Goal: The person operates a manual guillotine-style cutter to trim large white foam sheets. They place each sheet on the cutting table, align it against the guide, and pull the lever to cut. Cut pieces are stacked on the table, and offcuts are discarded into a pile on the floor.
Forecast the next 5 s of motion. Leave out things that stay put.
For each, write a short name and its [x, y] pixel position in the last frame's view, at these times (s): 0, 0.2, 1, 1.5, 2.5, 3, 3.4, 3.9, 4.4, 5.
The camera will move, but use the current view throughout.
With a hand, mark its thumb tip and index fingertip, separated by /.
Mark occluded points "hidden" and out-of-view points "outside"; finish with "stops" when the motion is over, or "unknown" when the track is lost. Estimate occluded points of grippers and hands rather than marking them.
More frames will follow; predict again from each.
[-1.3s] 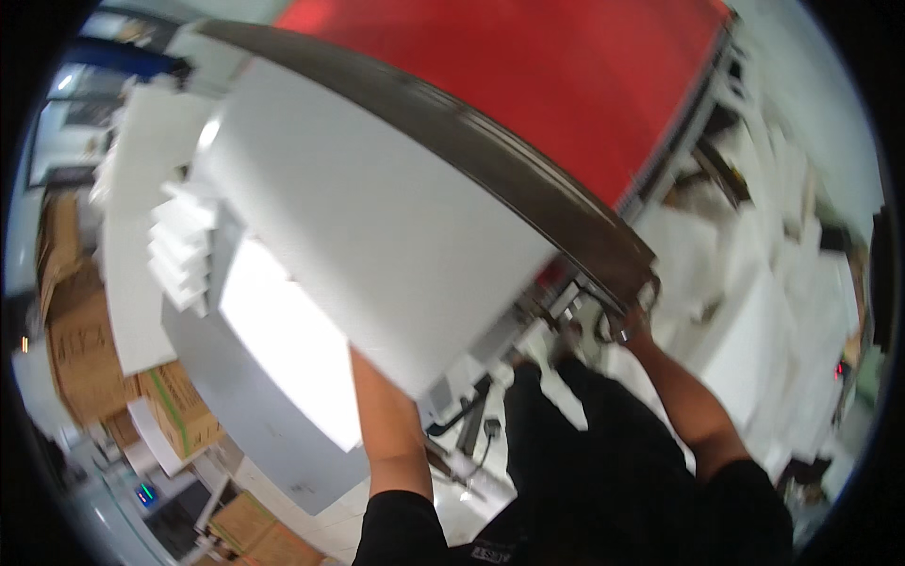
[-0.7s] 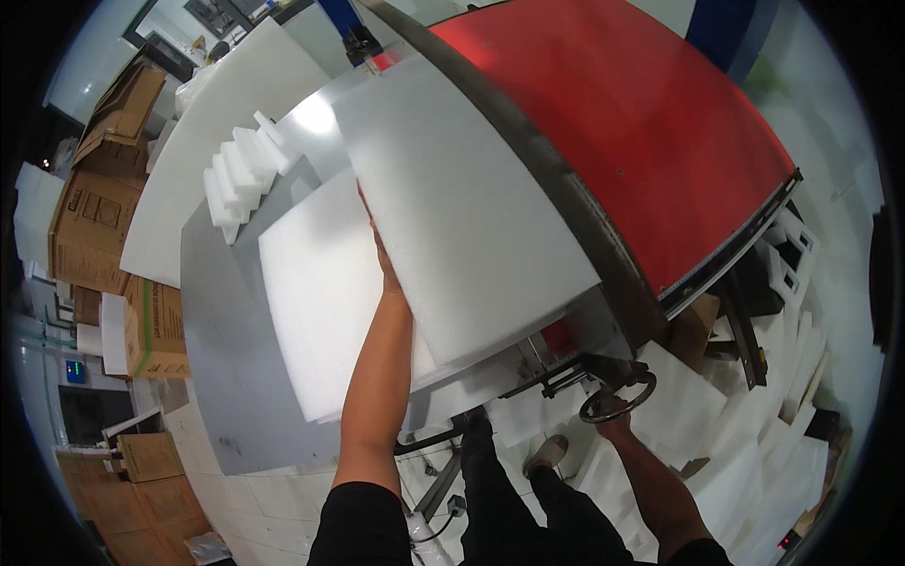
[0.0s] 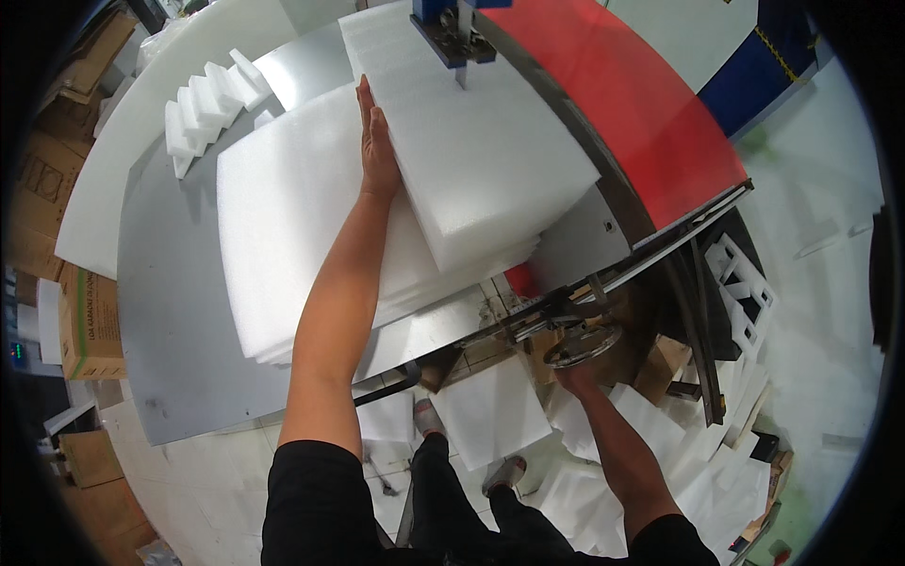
bundle of white foam strips: [424, 149] [445, 159] [469, 163] [470, 176] [425, 140] [365, 121] [370, 98] [447, 20] [148, 15] [172, 366]
wide stack of white foam sheets: [297, 233] [313, 261] [344, 306] [330, 279] [298, 187] [272, 193] stops
grey and red sliding table with fence and handwheel: [566, 120] [590, 159] [617, 222] [623, 220] [502, 25] [475, 45] [221, 16] stops
left hand: [376, 105]/[372, 74] [392, 122]/[384, 87] [415, 146]/[410, 105] [405, 149]/[399, 115] [372, 122]/[364, 107] [395, 30]/[374, 13] [376, 16]/[365, 8] outside unknown
right hand: [553, 360]/[559, 345] [555, 363]/[561, 349] [561, 370]/[569, 370] [572, 386]/[577, 386] [591, 396]/[611, 384] [478, 272]/[491, 268] [484, 253]/[496, 246] [524, 171]/[530, 145] outside [200, 375]/[210, 354]

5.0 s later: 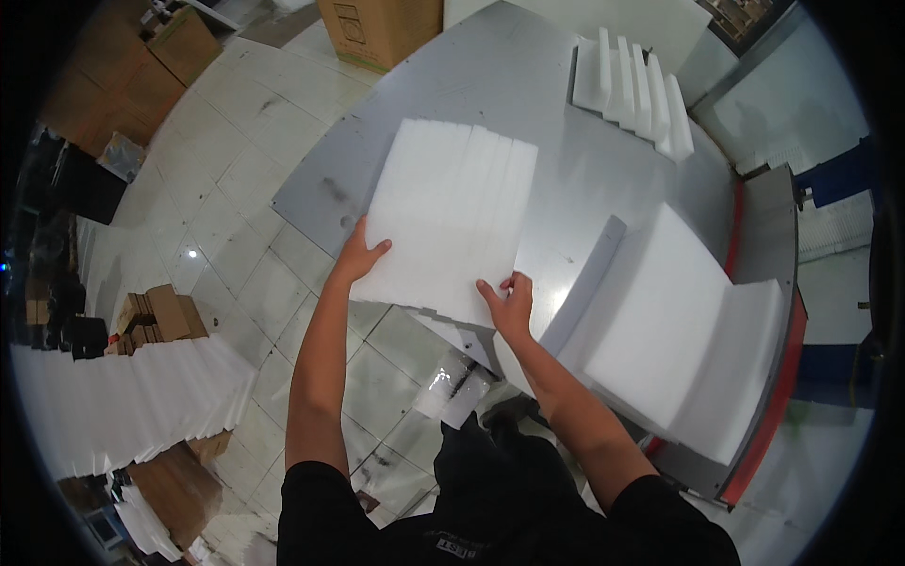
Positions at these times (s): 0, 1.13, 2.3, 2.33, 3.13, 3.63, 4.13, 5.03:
bundle of white foam strips: [450, 219] [451, 215] [438, 201] [436, 195] [432, 147] stops
wide stack of white foam sheets: [655, 314] [655, 314] [655, 314] [655, 314] [655, 314] [662, 319] [673, 321] [673, 321]
left hand: [392, 240]/[368, 212] [422, 255]/[407, 220] [392, 230]/[353, 196] [386, 221]/[349, 186] [586, 305]/[580, 262] [611, 304]/[608, 293] [775, 343]/[777, 304] [748, 319]/[742, 291]
right hand: [485, 284]/[508, 285] [475, 269]/[508, 251] [436, 258]/[471, 235] [428, 250]/[463, 228] [640, 392]/[674, 370] [720, 460]/[748, 454] [722, 533]/[733, 539] [761, 363]/[780, 345]

